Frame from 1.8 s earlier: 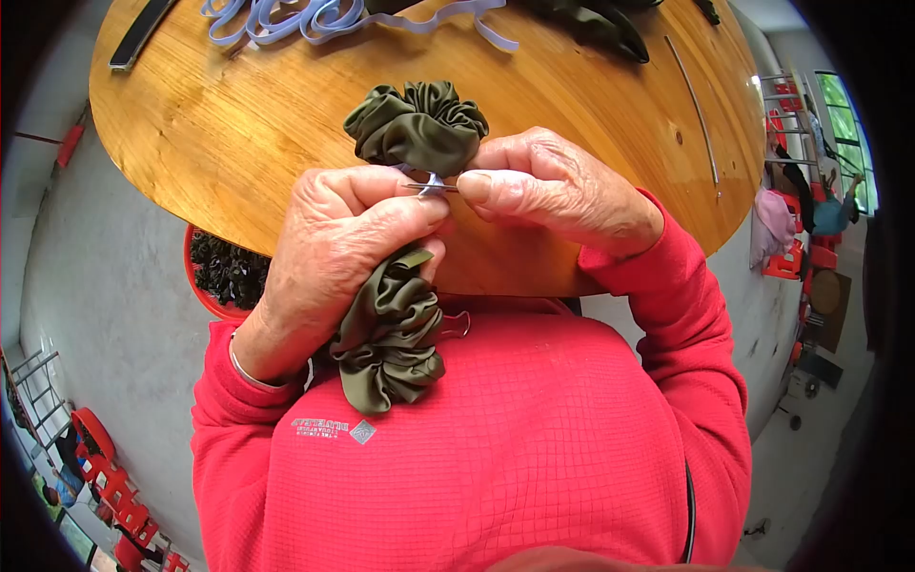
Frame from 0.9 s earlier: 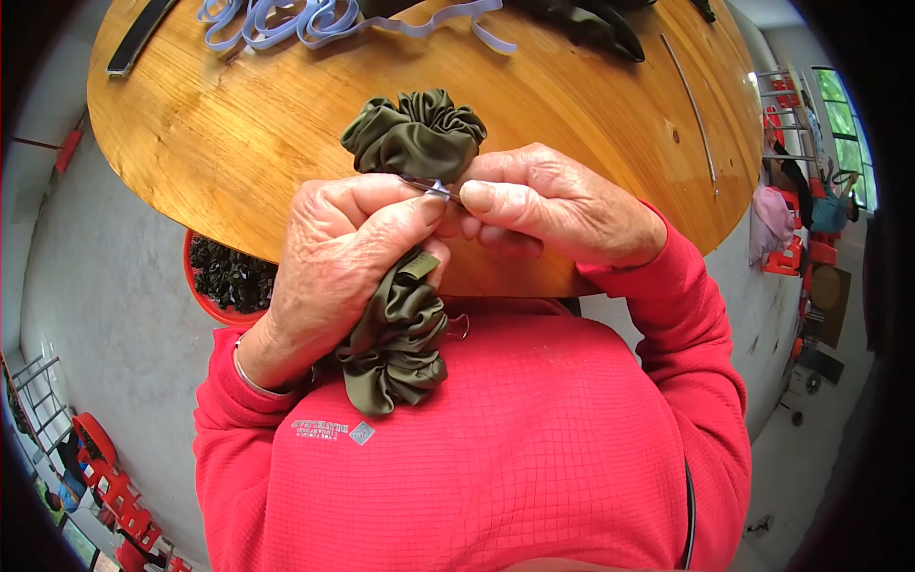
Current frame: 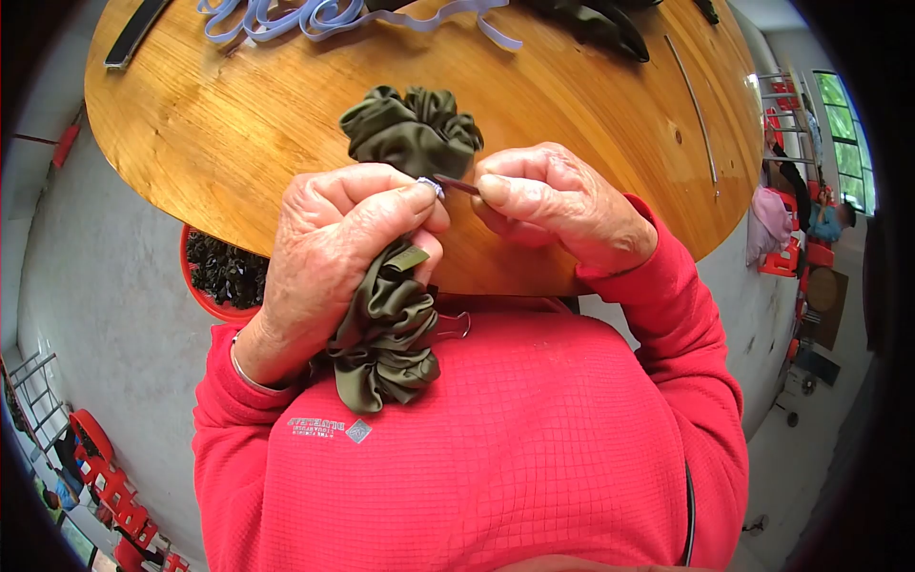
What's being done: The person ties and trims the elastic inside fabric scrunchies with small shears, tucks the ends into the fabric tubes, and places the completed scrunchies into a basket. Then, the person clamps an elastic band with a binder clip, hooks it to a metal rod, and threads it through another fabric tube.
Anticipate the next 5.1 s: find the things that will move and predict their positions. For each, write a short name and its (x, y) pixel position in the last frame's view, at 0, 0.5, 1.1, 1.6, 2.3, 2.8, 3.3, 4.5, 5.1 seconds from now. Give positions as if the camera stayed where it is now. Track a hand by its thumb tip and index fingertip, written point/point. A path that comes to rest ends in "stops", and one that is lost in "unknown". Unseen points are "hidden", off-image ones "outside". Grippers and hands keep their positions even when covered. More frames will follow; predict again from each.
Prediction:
olive green satin scrunchie: (387, 297) (383, 278) (571, 339) (554, 312) (584, 344) (569, 346) (500, 391) (454, 369) (492, 365)
olive green satin scrunchie: (385, 372) (405, 354) (477, 405) (462, 362) (592, 354) (561, 334) (604, 363) (621, 307) (594, 341)
small black thread snips: (465, 186) (603, 88) (648, 138) stops
black binder clip: (450, 326) (458, 291) (501, 343) (527, 376) (525, 355) (524, 342) (558, 376) (571, 324) (555, 346)
lavender elastic band: (432, 187) (356, 126) (508, 244) (487, 275) (582, 346) (581, 311) (560, 360) (540, 314) (528, 310)
left hand: (423, 189)/(440, 226) (325, 123)/(409, 137) (457, 279)/(552, 272) (491, 252)/(508, 221) (576, 324)/(575, 299) (604, 293)/(596, 276) (558, 287)/(536, 327) (476, 265)/(451, 317) (550, 275)/(542, 306)
right hand: (489, 185)/(498, 226) (597, 92)/(617, 79) (583, 334)/(518, 256) (663, 267)/(659, 193) (582, 345)/(618, 327) (564, 303)/(553, 293) (577, 355)/(569, 340) (595, 305)/(591, 300) (555, 293)/(561, 277)

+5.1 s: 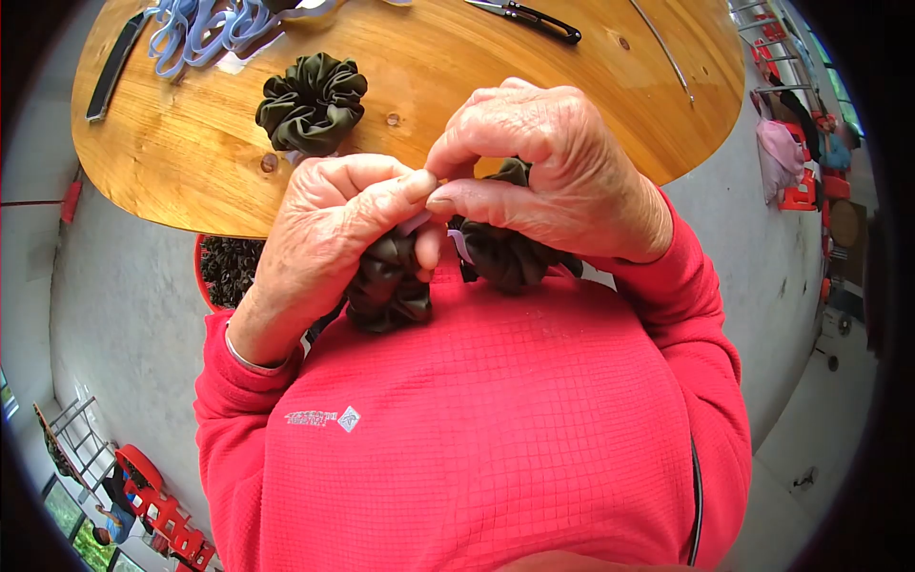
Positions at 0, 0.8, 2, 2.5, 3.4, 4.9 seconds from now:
olive green satin scrunchie: (387, 283) (357, 282) (352, 300) (393, 301) (469, 262) (488, 254)
olive green satin scrunchie: (512, 243) (509, 225) hidden (439, 122) (442, 93) (442, 93)
black binder clip: (465, 257) (458, 238) (449, 170) (396, 142) hidden (398, 109)
lavender elastic band: (419, 219) (459, 160) (421, 210) (458, 199) (437, 172) (454, 156)
left hand: (426, 174)/(441, 214) (390, 236)/(399, 234) (372, 196)/(386, 208) (448, 192)/(443, 233) (442, 192)/(459, 178) (453, 181)/(444, 150)
right hand: (447, 195)/(451, 177) (549, 111)/(549, 94) (484, 169)/(486, 173) (464, 173)/(457, 150) (499, 222)/(507, 194) (496, 181)/(493, 167)

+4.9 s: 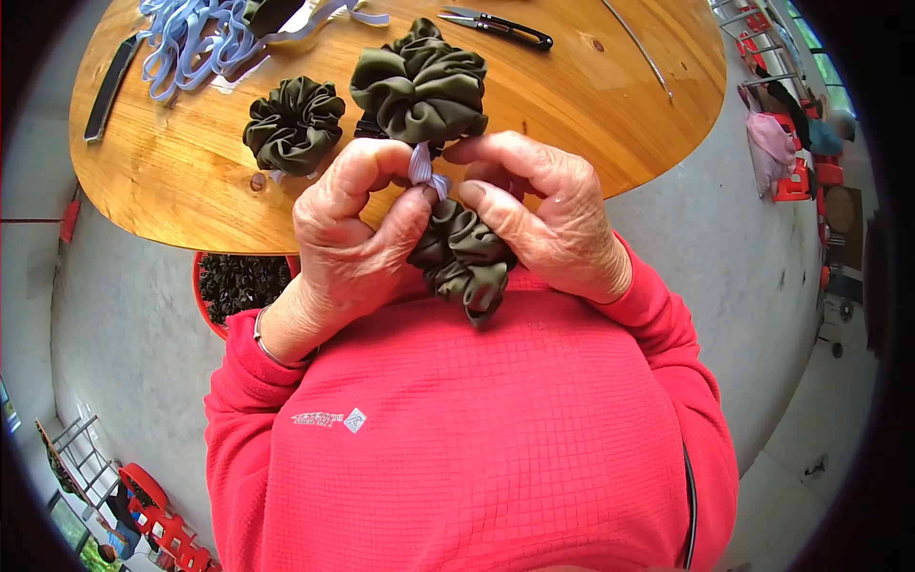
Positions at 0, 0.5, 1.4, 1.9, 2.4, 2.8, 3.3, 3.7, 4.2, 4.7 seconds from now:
olive green satin scrunchie: (462, 260) (445, 307) (462, 323) (437, 315) (438, 328) (436, 330) (427, 332) (427, 350) (417, 340) (370, 301)
olive green satin scrunchie: (419, 86) (419, 86) (419, 86) (419, 86) (419, 86) (419, 86) (419, 86) (419, 86) (419, 86) (489, 170)
black binder clip: (370, 127) (370, 127) (370, 127) (370, 127) (370, 127) (370, 127) (370, 127) (370, 127) (370, 127) (422, 187)
lavender elastic band: (425, 169) (437, 197) (464, 236) (456, 246) (458, 267) (453, 275) (441, 286) (445, 277) (442, 289) (438, 179)
left hand: (426, 192)/(414, 163) (439, 221)/(434, 189) (482, 269)/(474, 258) (449, 265)/(461, 247) (456, 288)/(472, 253) (436, 288)/(437, 263) (410, 278)/(427, 249) (446, 296)/(439, 294) (436, 248)/(441, 252) (431, 190)/(450, 201)
right hand: (465, 190)/(463, 176) (468, 217)/(469, 225) (503, 238)/(502, 249) (524, 264)/(524, 271) (516, 280)/(516, 286) (518, 287)/(515, 293) (527, 317)/(524, 321) (498, 316)/(493, 322) (472, 310)/(483, 304) (484, 186)/(457, 143)

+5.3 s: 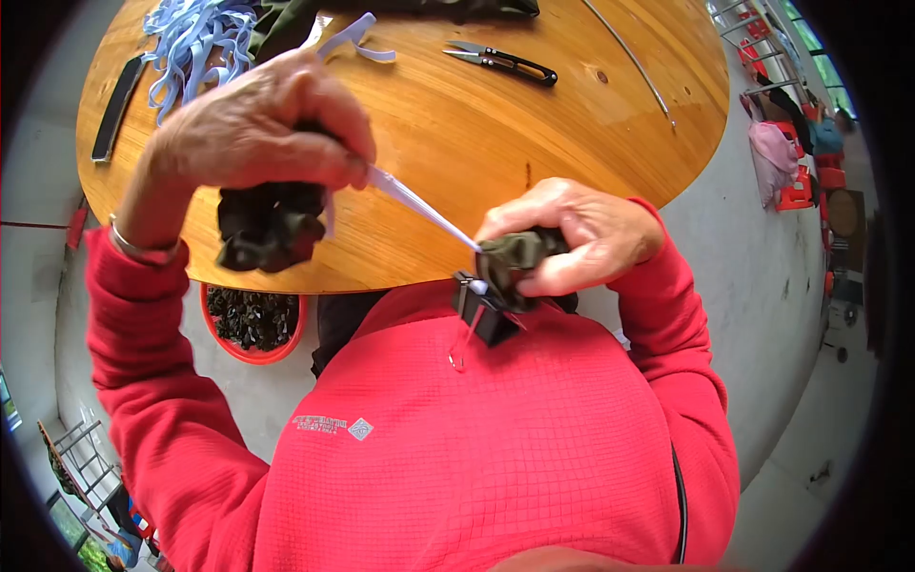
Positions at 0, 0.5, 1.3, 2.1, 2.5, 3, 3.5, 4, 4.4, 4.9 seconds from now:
olive green satin scrunchie: (270, 225) (464, 97) (464, 97) (397, 145) (449, 142) (424, 133) (442, 168) stops
olive green satin scrunchie: (520, 266) (474, 212) (443, 241) (403, 290) (373, 318) (406, 287) (402, 302) (414, 304) (414, 317) (431, 326)
small black thread snips: (503, 61) (503, 61) (503, 61) (503, 61) (503, 61) (503, 61) (503, 61) (503, 70) (541, 105) (542, 257)
black binder clip: (485, 310) (407, 214) (383, 276) (334, 292) (312, 325) (342, 288) (330, 307) (339, 313) (340, 327) (360, 338)
lavender elastic band: (422, 209) (441, 145) (409, 170) (423, 197) (413, 216) (412, 192) (421, 202) (434, 207) (436, 216) (452, 225)
left hand: (355, 179)/(352, 168) (421, 106)/(439, 82) (413, 192)/(420, 214) (415, 218)/(425, 221) (357, 269)/(350, 266) (400, 228)/(418, 232) (417, 220)/(419, 225) (425, 227)/(427, 231) (429, 241)/(432, 241) (447, 249)/(446, 249)
right hand: (534, 286)/(492, 273) (466, 200)/(433, 173) (448, 278)/(410, 164) (435, 195)/(436, 178) (469, 179)/(470, 169) (437, 186)/(435, 164) (518, 113)/(518, 84) (521, 84)/(532, 62) (568, 127)/(576, 127) (565, 272)/(542, 258)

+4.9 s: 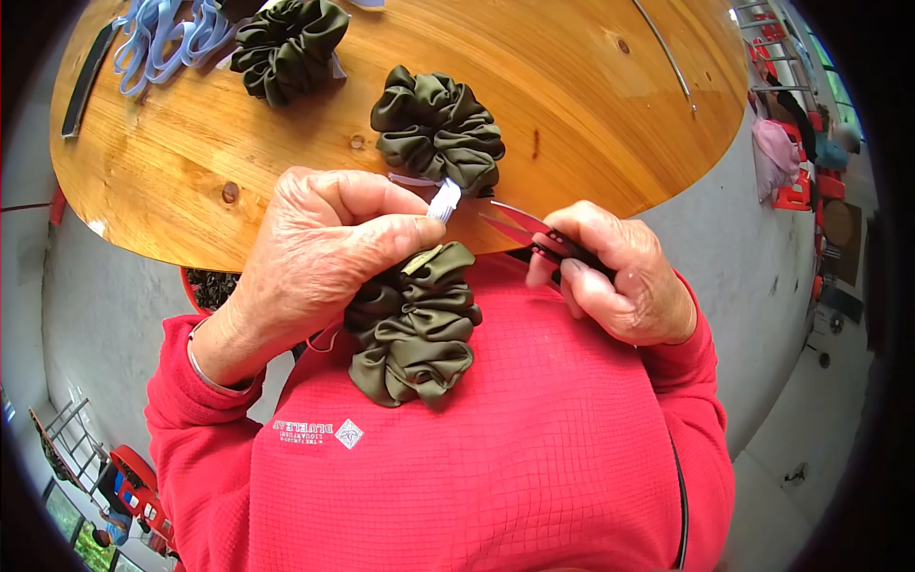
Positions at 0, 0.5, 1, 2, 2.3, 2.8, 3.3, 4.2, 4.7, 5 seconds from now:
olive green satin scrunchie: (413, 323) (411, 330) (417, 326) (403, 328) (393, 323) (448, 251) (495, 377) (514, 104) (486, 126) (506, 147)
small black thread snips: (550, 243) (492, 225) (476, 213) (506, 175) (554, 64) (573, 72) stops
black binder clip: (327, 337) (331, 343) (336, 343) (325, 341) (316, 328) (337, 304) (395, 446) (452, 252) (477, 215) (502, 188)
lavender elastic band: (445, 200) (445, 213) (445, 205) (431, 214) (408, 200) (378, 178) (368, 323) (372, 151) (443, 96) (498, 85)
left hand: (437, 231)/(435, 229) (438, 233)/(440, 232) (435, 230)/(442, 227) (420, 225)/(422, 229) (396, 216)/(402, 212) (378, 180)/(385, 183) (335, 323)/(363, 325) (280, 119)/(330, 113) (436, 126)/(460, 104) (497, 98)/(505, 69)
right hand: (575, 262)/(550, 244) (521, 249)/(500, 224) (495, 196)/(486, 243) (531, 155)/(523, 211) (538, 69)/(553, 54) (448, 282)/(430, 172) (552, 379)/(416, 273) (449, 272)/(469, 245) (551, 192)/(574, 107) (546, 81)/(543, 46)

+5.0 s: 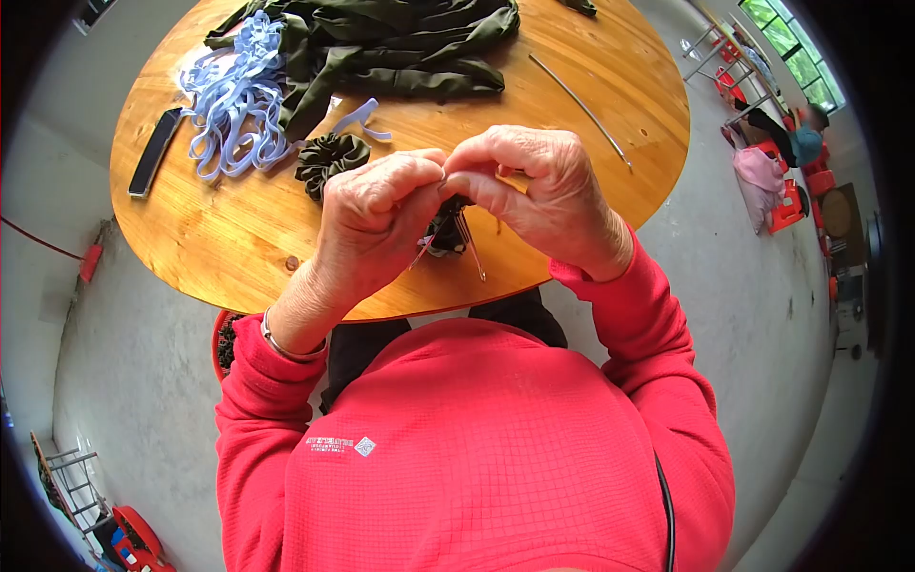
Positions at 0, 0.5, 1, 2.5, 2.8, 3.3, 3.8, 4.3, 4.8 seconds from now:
olive green satin scrunchie: (449, 214) (465, 176) (451, 241) (395, 338) (389, 357) (395, 361) (388, 353) (401, 345) (408, 356)
black binder clip: (450, 235) (471, 236) (492, 288) (455, 308) (463, 310) (459, 311) (539, 179) (488, 189) (488, 189)
lavender elastic band: (439, 187) (475, 174) (477, 219) (419, 261) (440, 315) (438, 322) (431, 294) (440, 284) (447, 304)
left hand: (445, 193)/(445, 178) (422, 162)/(430, 132) (451, 235)/(465, 217) (411, 279)/(417, 278) (426, 318)/(431, 319) (427, 334)/(424, 336) (421, 303)/(420, 309) (431, 297)/(430, 300) (440, 318)/(440, 315)
right hand: (459, 180)/(456, 165) (484, 162)/(483, 162) (487, 196)/(485, 203) (455, 296)/(456, 288) (467, 306)/(476, 284) (463, 312)/(470, 287) (542, 189)/(555, 164) (480, 234)/(491, 201) (447, 307)/(454, 294)

